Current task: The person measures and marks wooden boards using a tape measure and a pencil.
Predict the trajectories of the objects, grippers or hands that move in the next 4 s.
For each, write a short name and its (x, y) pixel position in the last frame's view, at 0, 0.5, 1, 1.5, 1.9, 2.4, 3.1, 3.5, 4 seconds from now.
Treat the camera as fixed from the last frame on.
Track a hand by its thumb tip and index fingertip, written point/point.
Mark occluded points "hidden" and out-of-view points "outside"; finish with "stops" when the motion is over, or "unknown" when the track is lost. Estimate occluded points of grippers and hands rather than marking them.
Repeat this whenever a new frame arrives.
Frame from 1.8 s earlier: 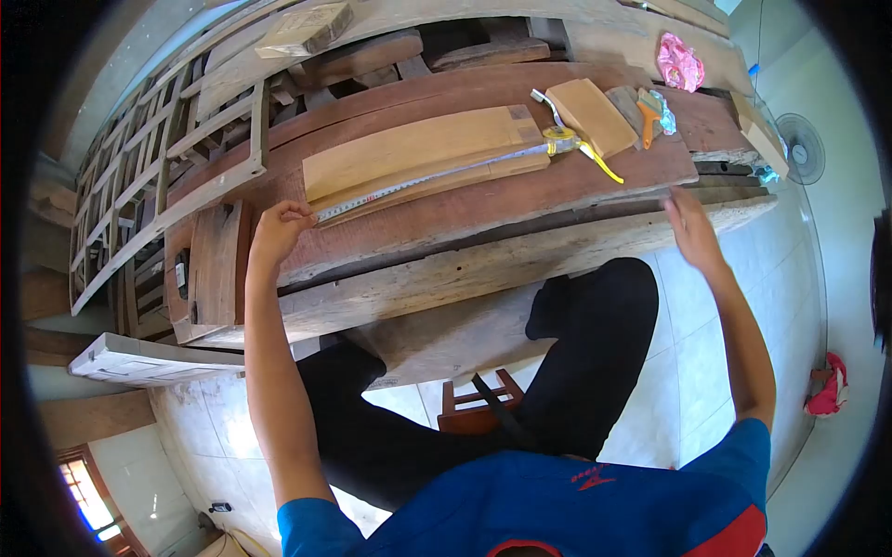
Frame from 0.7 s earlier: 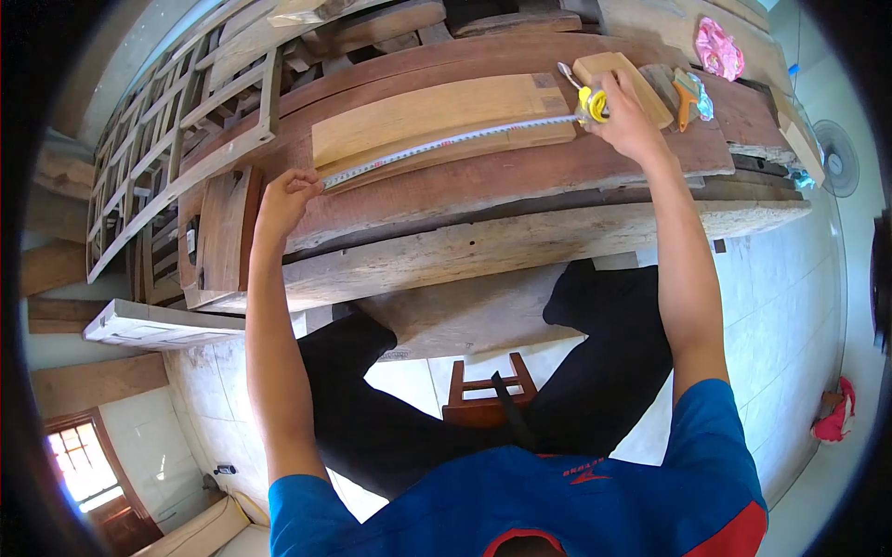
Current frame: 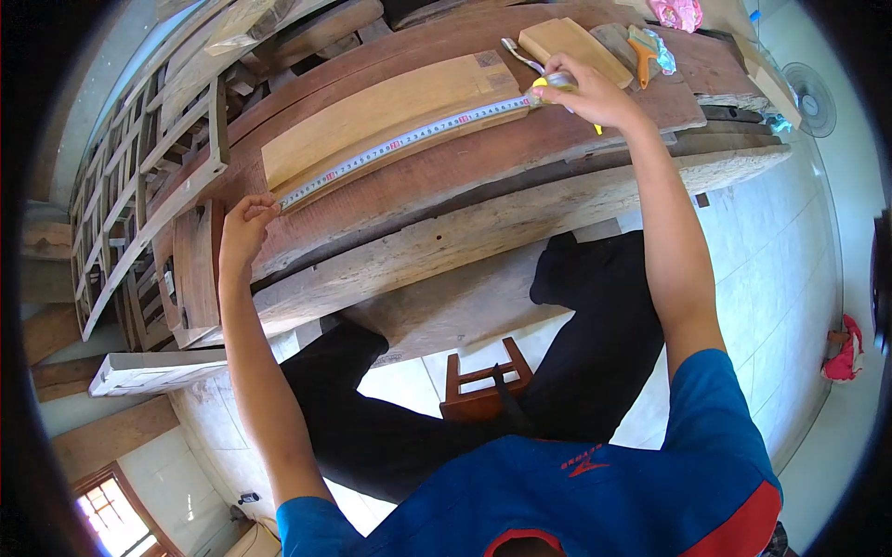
yellow tape measure: (546, 91) (541, 95) (529, 98) (533, 89) (538, 86) (533, 81) (536, 76) stops
right hand: (537, 91)/(546, 76) (535, 95)/(528, 83) (531, 98)/(544, 89) (524, 80)/(537, 67) (526, 80)/(541, 77) (521, 75)/(534, 55) (511, 90)/(530, 48) (520, 86)/(536, 51) (522, 76)/(539, 58)

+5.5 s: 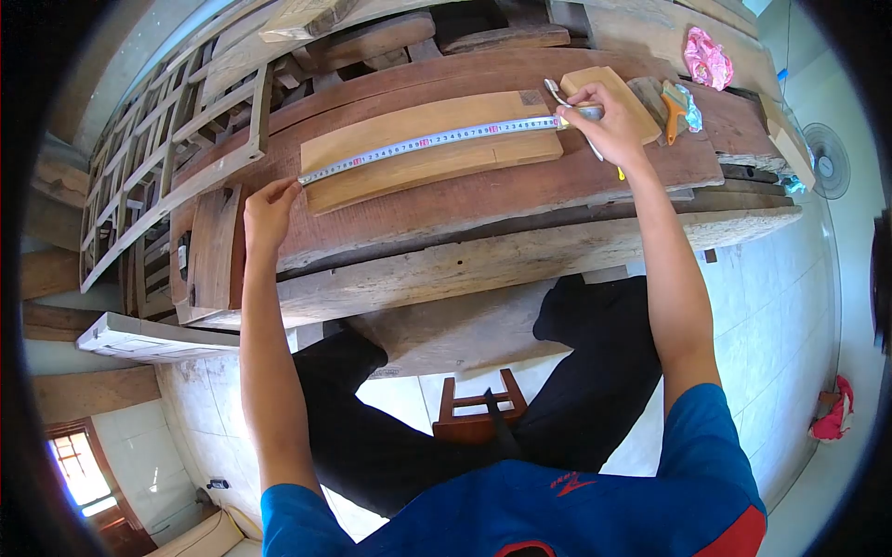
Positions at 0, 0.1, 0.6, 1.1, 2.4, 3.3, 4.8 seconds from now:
yellow tape measure: (578, 116) (576, 117) (577, 115) (576, 116) (558, 130) (462, 223) (582, 161)
left hand: (296, 186)/(292, 182) (299, 184)/(295, 178) (300, 185)/(292, 174) (299, 180)/(295, 176) (308, 185)/(304, 179) (429, 230)/(419, 201) (313, 216)/(299, 208)
right hand: (561, 110)/(576, 103) (559, 109)/(575, 105) (558, 112)/(570, 111) (556, 124)/(565, 118) (538, 132)/(554, 121) (451, 255)/(438, 211) (581, 186)/(575, 148)

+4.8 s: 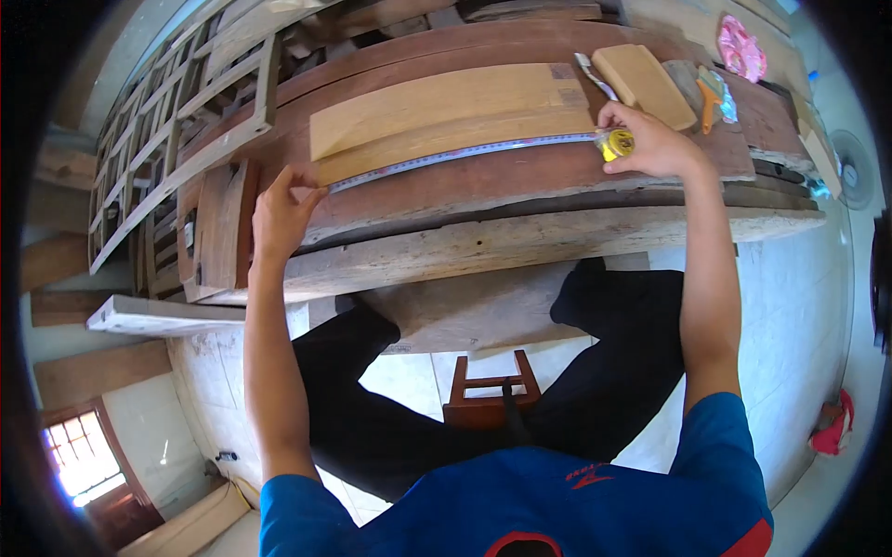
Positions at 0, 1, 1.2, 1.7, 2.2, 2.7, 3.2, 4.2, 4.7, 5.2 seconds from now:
yellow tape measure: (616, 143) (614, 143) (610, 144) (606, 143) (607, 142) (607, 142) (596, 132) (573, 121) (587, 107) (621, 108)
left hand: (323, 191)/(307, 183) (321, 191)/(309, 181) (317, 195)/(308, 178) (319, 193)/(310, 180) (315, 190)/(305, 180) (323, 189)/(309, 180) (317, 188)/(309, 181) (326, 187)/(325, 174) (312, 166)/(307, 144) (302, 161)/(290, 138)
right hand: (613, 169)/(608, 128) (609, 165)/(607, 129) (609, 165)/(604, 128) (607, 166)/(602, 130) (607, 161)/(601, 133) (608, 156)/(603, 133) (581, 144)/(580, 129) (548, 125)/(558, 124) (569, 113)/(573, 103) (609, 115)/(608, 100)

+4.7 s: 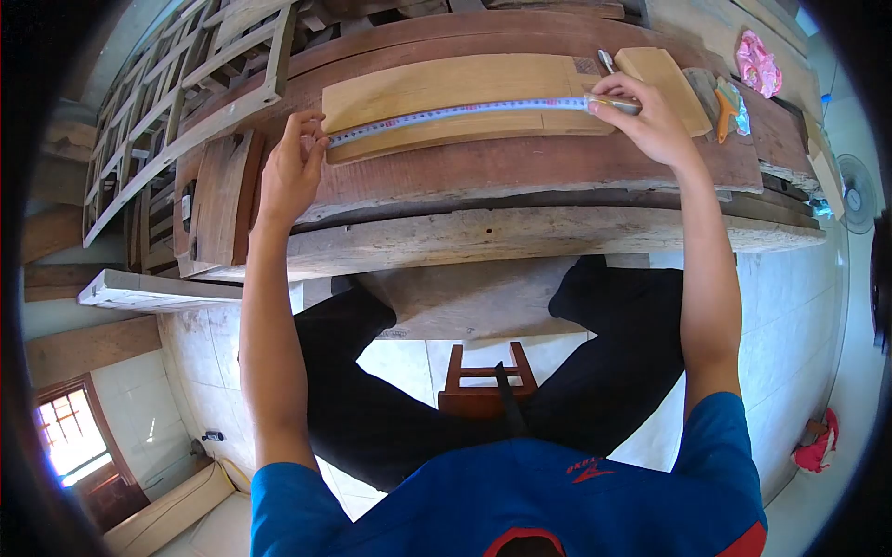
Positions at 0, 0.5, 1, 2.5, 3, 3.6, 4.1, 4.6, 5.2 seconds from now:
yellow tape measure: (613, 104) (646, 109) (642, 114) (634, 110) (635, 111) (630, 108) stops
left hand: (322, 140)/(318, 117) (311, 134)/(301, 109) (321, 135)/(308, 113) (326, 140)/(317, 134) (325, 140)/(320, 137) (327, 134)/(320, 136) (428, 173)/(419, 134) (440, 181)/(428, 133) (439, 183)/(426, 133)
right hand: (594, 108)/(597, 99) (631, 115)/(631, 99) (627, 121)/(626, 105) (619, 114)/(620, 103) (616, 110)/(621, 104) (609, 106)/(619, 103) stops

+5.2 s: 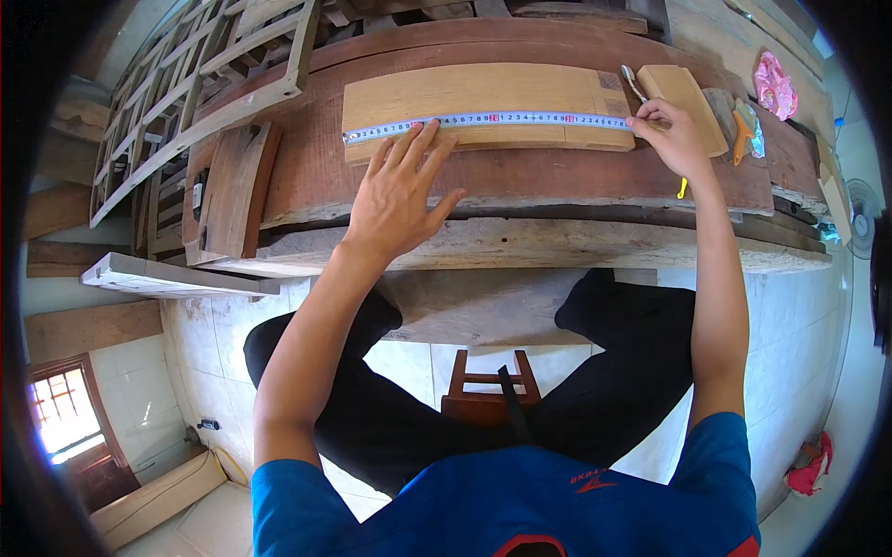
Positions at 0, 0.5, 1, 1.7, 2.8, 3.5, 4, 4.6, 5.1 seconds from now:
yellow tape measure: (651, 124) (652, 123) (653, 125) (647, 124) (650, 127) (653, 130) (651, 120) (545, 160) (540, 165)
left hand: (459, 190)/(449, 139) (461, 194)/(459, 139) (461, 194)/(459, 136) (331, 133)/(319, 121) (343, 135)/(334, 131) (346, 134)/(334, 126) (347, 123)/(336, 122) (493, 168)/(487, 143) (496, 165)/(491, 136)
right hand: (630, 122)/(640, 120) (629, 122)/(639, 122) (626, 121)/(638, 121) (627, 125)/(639, 121) (627, 126)/(639, 122) (635, 131)/(642, 123) (632, 115)/(635, 113) (523, 158)/(529, 149) (507, 197)/(516, 144)

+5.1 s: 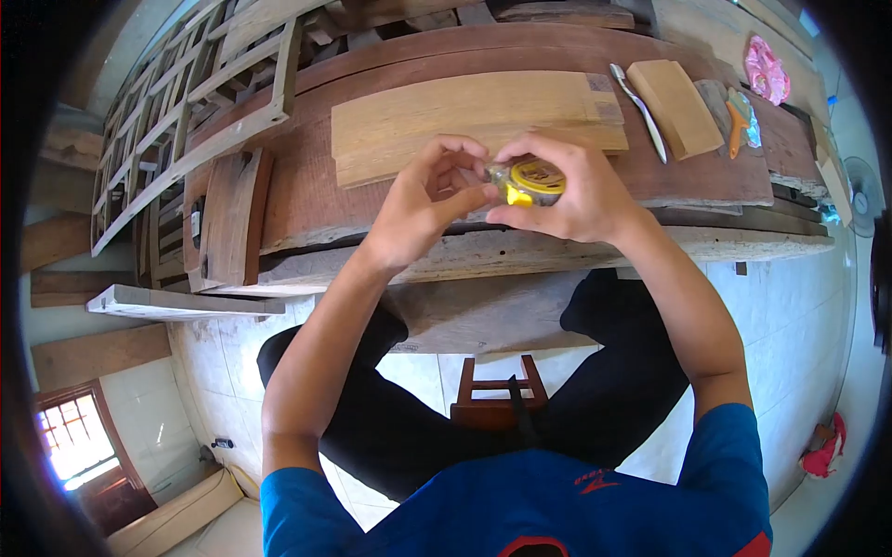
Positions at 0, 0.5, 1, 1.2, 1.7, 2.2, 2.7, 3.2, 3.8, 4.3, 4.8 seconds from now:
yellow tape measure: (531, 181) (653, 109) (653, 112) (646, 114) (640, 108) (641, 112) (647, 116) (647, 117) (643, 116) (652, 119) (653, 115)
left hand: (486, 185)/(480, 154) (313, 147)/(311, 146) (328, 144)/(321, 138) (332, 144)/(325, 140) (335, 145)/(329, 145) (336, 155)/(328, 144) (334, 155)/(326, 140) (334, 155)/(327, 143) (336, 157)/(328, 143) (334, 151)/(328, 145) (322, 143)/(318, 139)
right hand: (499, 217)/(505, 161) (632, 104)/(639, 97) (634, 96)/(648, 100) (625, 99)/(637, 104) (625, 90)/(637, 99) (628, 92)/(637, 99) (628, 98)/(639, 104) (637, 107)/(636, 110) (626, 114)/(644, 112) (630, 121)/(647, 102) (631, 111)/(650, 93)

